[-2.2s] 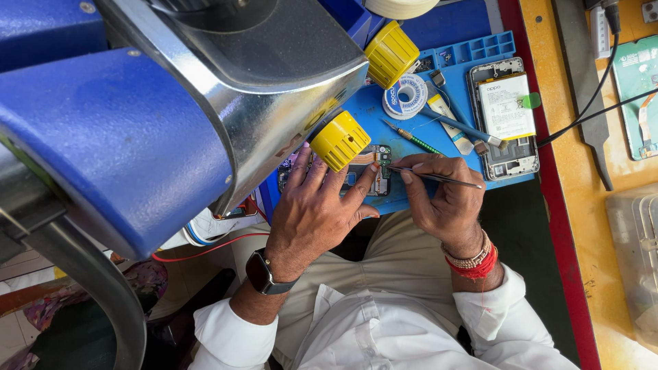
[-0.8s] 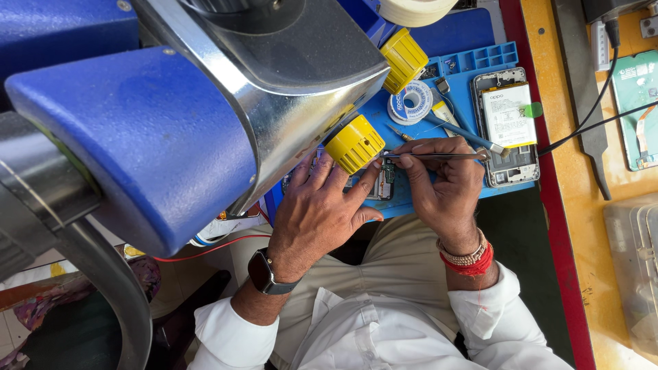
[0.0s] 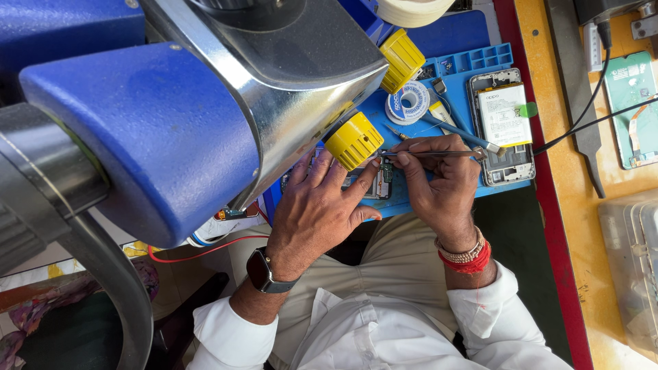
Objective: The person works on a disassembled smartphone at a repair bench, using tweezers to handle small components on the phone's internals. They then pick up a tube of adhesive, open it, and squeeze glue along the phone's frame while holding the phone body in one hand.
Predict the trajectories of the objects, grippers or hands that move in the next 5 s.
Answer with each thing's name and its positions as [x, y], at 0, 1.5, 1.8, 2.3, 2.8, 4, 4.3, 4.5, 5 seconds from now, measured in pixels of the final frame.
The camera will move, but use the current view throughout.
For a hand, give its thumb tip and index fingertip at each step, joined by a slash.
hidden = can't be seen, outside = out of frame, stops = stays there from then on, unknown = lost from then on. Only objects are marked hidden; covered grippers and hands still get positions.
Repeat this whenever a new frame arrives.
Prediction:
metal tweezers: [432, 153] [433, 155] [431, 156] [432, 156] [432, 155] [337, 120] [347, 131] stops
left hand: [380, 220]/[375, 163] [380, 218]/[372, 160] [379, 219]/[371, 162] [379, 219]/[372, 161] [380, 218]/[373, 162] [276, 276]/[267, 273] [290, 283]/[277, 294] [317, 302]/[315, 265] [302, 270]/[332, 246]
right hand: [403, 153]/[415, 147] [403, 155]/[418, 148] [401, 156]/[416, 150] [402, 156]/[417, 149] [402, 156]/[417, 149] [350, 123]/[351, 126] [369, 195]/[357, 179] [334, 274]/[335, 262] [524, 304]/[600, 289]

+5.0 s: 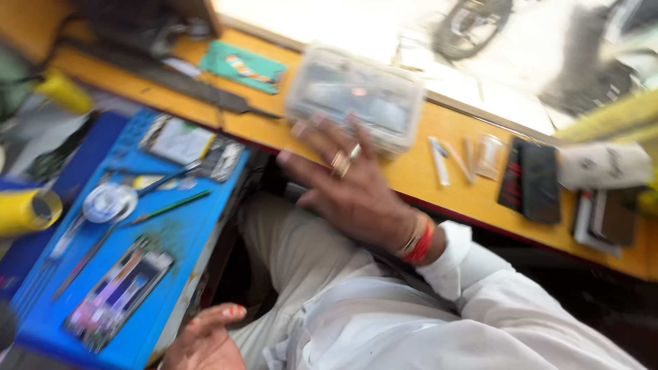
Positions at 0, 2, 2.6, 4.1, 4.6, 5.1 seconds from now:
yellow adhesive tube: hidden hidden [194, 350] [242, 304] [252, 280] [190, 308]
small white tube cap: hidden hidden outside [207, 308] [238, 269] [147, 290]
left hand: [191, 364]/[193, 322] [283, 333]/[261, 308] [214, 334]/[202, 305] [258, 315]/[251, 314] [257, 296]/[258, 298] [220, 324]/[222, 320]

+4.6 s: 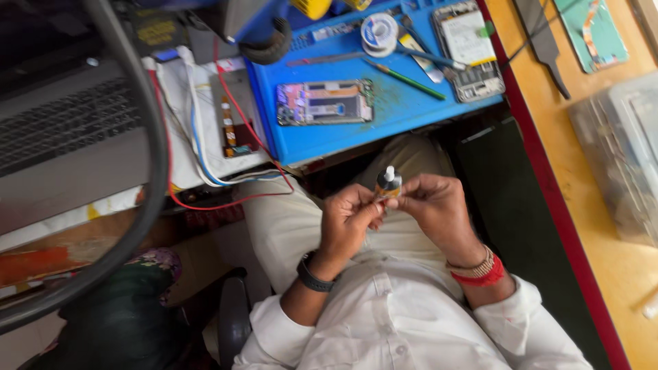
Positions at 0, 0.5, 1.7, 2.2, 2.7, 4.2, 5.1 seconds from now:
yellow adhesive tube: [389, 189] [343, 159] [397, 154] [359, 183] [356, 174] stops
small white tube cap: [390, 172] [335, 119] [377, 144] [348, 156] [316, 169] [318, 165] [320, 164]
left hand: [380, 202]/[379, 205] [343, 191]/[345, 190] [370, 173]/[359, 144] [337, 179]/[337, 168] [323, 170]/[321, 166] [318, 169]/[321, 150] [315, 172]/[324, 155]
right hand: [389, 200]/[393, 197] [355, 202]/[360, 184] [402, 164]/[401, 154] [377, 187]/[368, 183] [377, 182]/[372, 168] [379, 179]/[370, 173] [377, 178]/[366, 175]

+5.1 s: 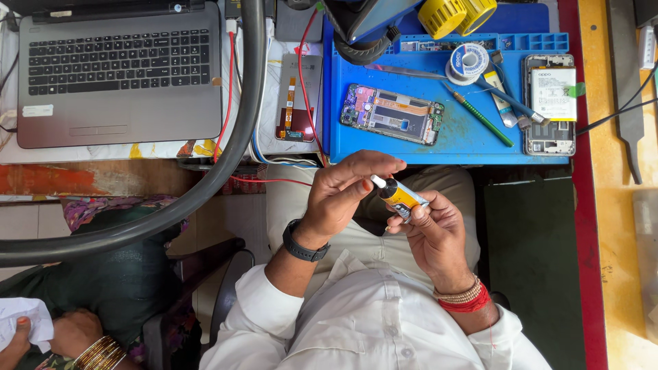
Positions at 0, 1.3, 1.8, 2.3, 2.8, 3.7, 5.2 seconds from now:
yellow adhesive tube: [403, 200] [397, 204] [398, 199] [400, 196] [411, 189] stops
small white tube cap: [377, 181] [369, 188] [369, 183] [373, 177] [386, 168] [378, 155] [372, 145]
left hand: [371, 188]/[383, 174] [382, 204]/[374, 188] [367, 189]/[375, 168] [364, 187]/[374, 163] [389, 173]/[394, 163] [389, 161]/[381, 156] [381, 146]/[365, 147]
right hand: [420, 207]/[409, 200] [413, 209]/[402, 202] [414, 205]/[404, 198] [417, 202]/[406, 196] [428, 197]/[417, 187] [429, 198]/[423, 186] [421, 204]/[423, 191]

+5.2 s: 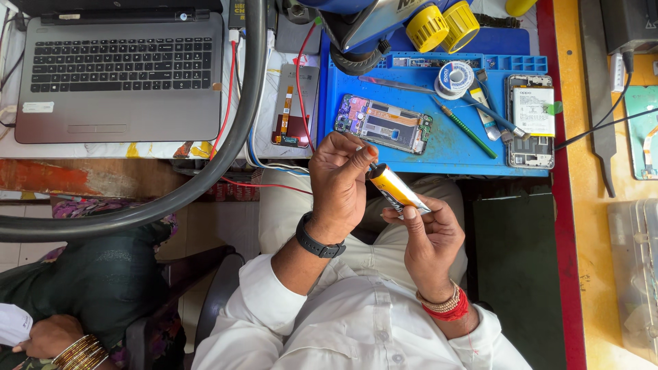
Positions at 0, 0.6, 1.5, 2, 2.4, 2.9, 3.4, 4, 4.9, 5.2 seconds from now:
yellow adhesive tube: [397, 190] [402, 191] [404, 191] [408, 194] [405, 191] [409, 191] [438, 178] [436, 180] [412, 189] [410, 191]
small white tube cap: [362, 151] [371, 157] [356, 139] [360, 140] [360, 146] [342, 137] [336, 80] [341, 80] [350, 80] [350, 80]
left hand: [371, 152]/[356, 152] [371, 160]/[383, 154] [348, 137]/[363, 135] [355, 139]/[363, 127] [350, 139]/[355, 134] [330, 134]/[331, 132] [344, 78]/[344, 69] [353, 96]/[350, 83] [416, 161]/[421, 155] [415, 162]/[416, 160]
right hand: [408, 210]/[410, 198] [417, 208]/[413, 199] [416, 202]/[407, 195] [416, 198]/[407, 191] [411, 197]/[403, 190] [417, 196]/[407, 188] [445, 190]/[445, 180] [440, 188]/[431, 180] [418, 200]/[406, 191] [417, 201]/[404, 191]

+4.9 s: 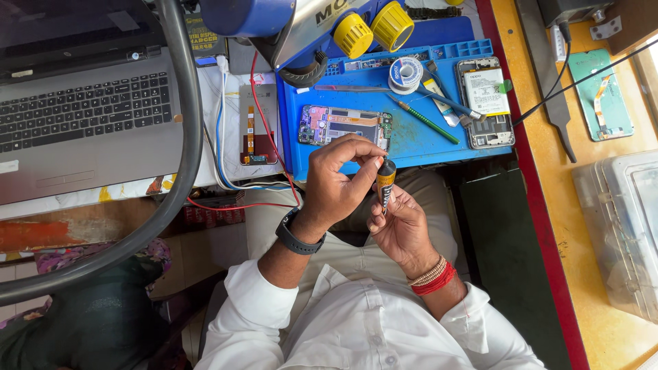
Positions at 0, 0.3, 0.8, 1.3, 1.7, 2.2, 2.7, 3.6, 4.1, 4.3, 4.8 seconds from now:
yellow adhesive tube: [385, 185] [382, 187] [380, 185] [384, 191] [380, 189] [378, 191] [377, 192] [377, 183] [368, 180] [358, 175] [353, 185]
left hand: [377, 158]/[379, 152] [376, 159]/[376, 158] [368, 159]/[368, 155] [373, 171]/[368, 165] [362, 164]/[358, 163] [356, 164]/[354, 164] [359, 165]/[348, 164] [345, 174]/[348, 175] [365, 195]/[366, 192] [366, 192]/[366, 190] [370, 197]/[367, 193]
right hand: [391, 195]/[379, 188] [391, 196]/[377, 188] [391, 193]/[382, 192] [393, 194]/[379, 191] [392, 193]/[381, 193] [393, 196]/[382, 193] [391, 196]/[382, 194] [385, 193]/[370, 186] [378, 200]/[369, 189] [391, 194]/[395, 182] [375, 203]/[382, 194]

